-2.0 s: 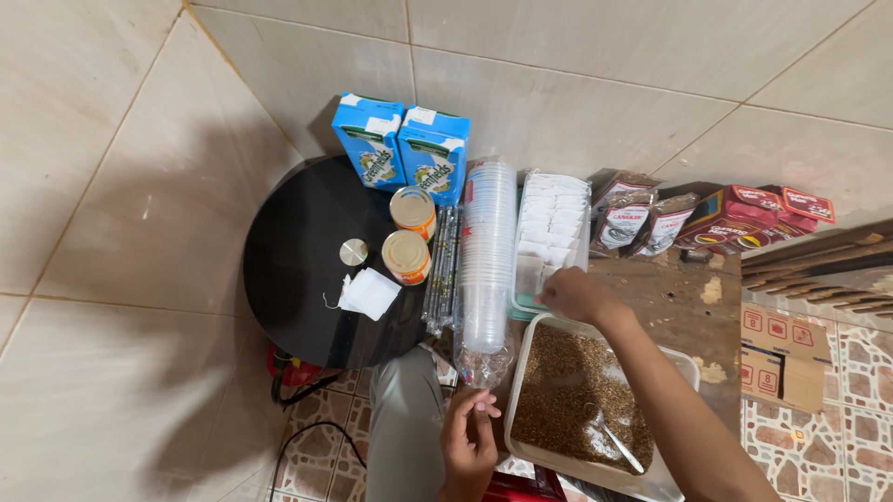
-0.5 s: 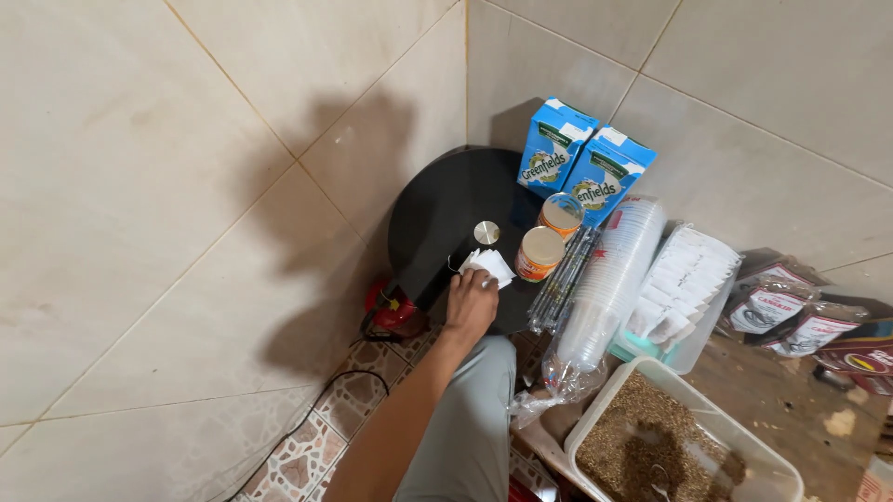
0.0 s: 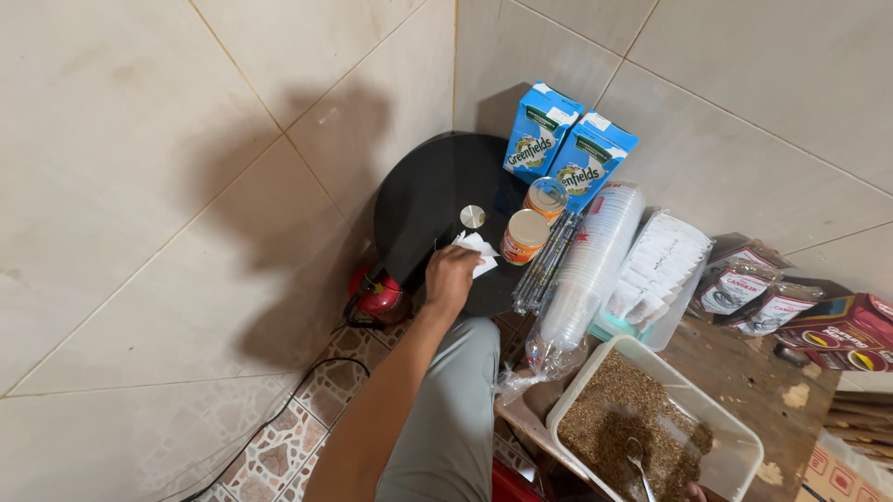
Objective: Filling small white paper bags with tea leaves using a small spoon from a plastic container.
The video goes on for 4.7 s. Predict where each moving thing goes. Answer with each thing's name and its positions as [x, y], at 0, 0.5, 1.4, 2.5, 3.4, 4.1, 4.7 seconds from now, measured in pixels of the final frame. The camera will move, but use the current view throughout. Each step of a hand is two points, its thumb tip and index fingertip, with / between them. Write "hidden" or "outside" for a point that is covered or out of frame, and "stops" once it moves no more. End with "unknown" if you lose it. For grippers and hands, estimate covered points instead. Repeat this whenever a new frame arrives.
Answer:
small white paper tea bag: [474, 251] [476, 212] [617, 439] [633, 480] [624, 468] stops
left hand: [482, 262]/[482, 259] [466, 212]/[468, 213] [597, 437]/[591, 425] [636, 486]/[631, 461] [631, 480]/[638, 462] [628, 471]/[637, 455] [619, 466]/[645, 468]

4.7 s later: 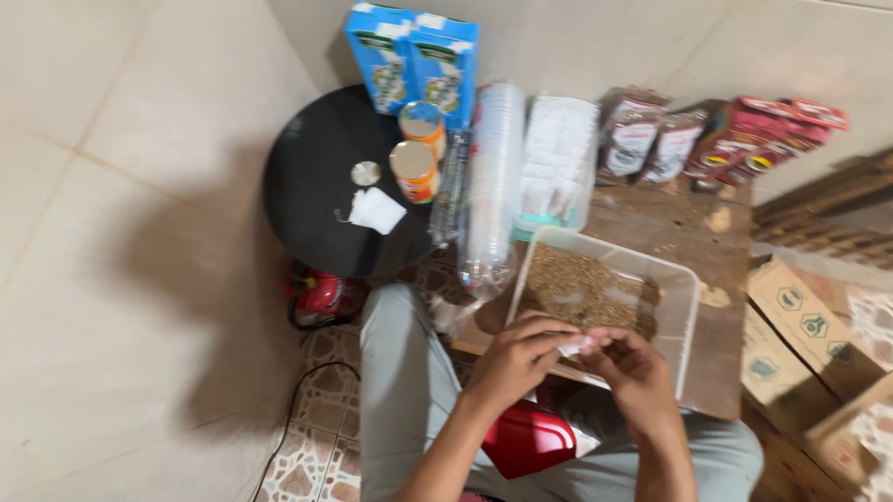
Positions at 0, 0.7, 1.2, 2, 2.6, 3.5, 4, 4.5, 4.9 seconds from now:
small white paper tea bag: [573, 346] [569, 338] [560, 339] [566, 340] [533, 329] [532, 325] [523, 321] [531, 320] [551, 320]
small metal spoon: hidden hidden hidden hidden [602, 348] [613, 339] [596, 345] [600, 335] [631, 328]
left hand: [563, 347]/[581, 338] [558, 351]/[579, 318] [546, 341]/[562, 326] [547, 339]/[567, 335] [559, 331]/[547, 321] [559, 325]/[546, 314] [552, 322]/[537, 310] [557, 321]/[546, 308] [573, 324]/[563, 308]
right hand: [585, 355]/[588, 335] [577, 341]/[579, 316] [568, 341]/[576, 312] [566, 355]/[569, 305] [626, 364]/[629, 358] [630, 354]/[628, 351] [606, 354]/[602, 349] [633, 350]/[625, 342] [669, 337]/[659, 328]

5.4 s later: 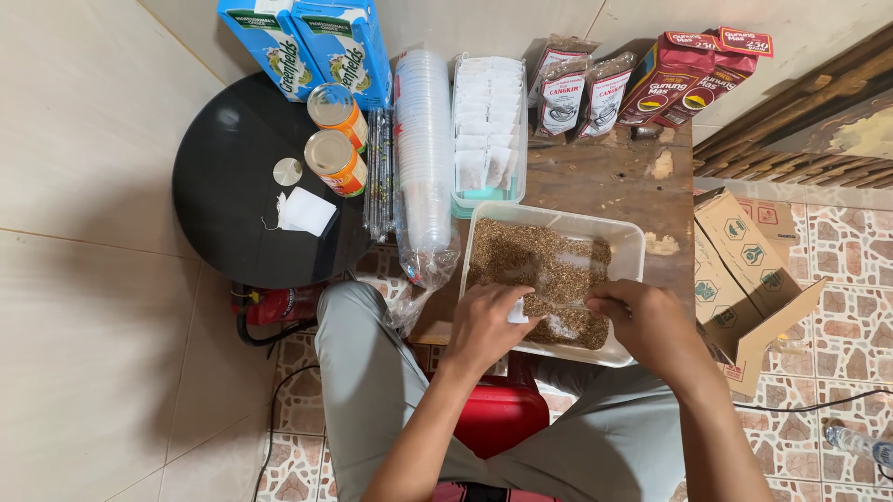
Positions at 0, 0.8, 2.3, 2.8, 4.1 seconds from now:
small white paper tea bag: [518, 311] [516, 303] [455, 297] [473, 301] [528, 313]
small metal spoon: [573, 318] [563, 294] [520, 308] [555, 305] [558, 305]
left hand: [537, 315]/[531, 290] [554, 304]/[517, 253] [490, 291]/[435, 252] [505, 298]/[461, 256] [560, 318]/[517, 263]
right hand: [596, 302]/[589, 295] [583, 285]/[586, 286] [545, 299]/[544, 305] [595, 288]/[582, 303] [574, 286]/[579, 290]

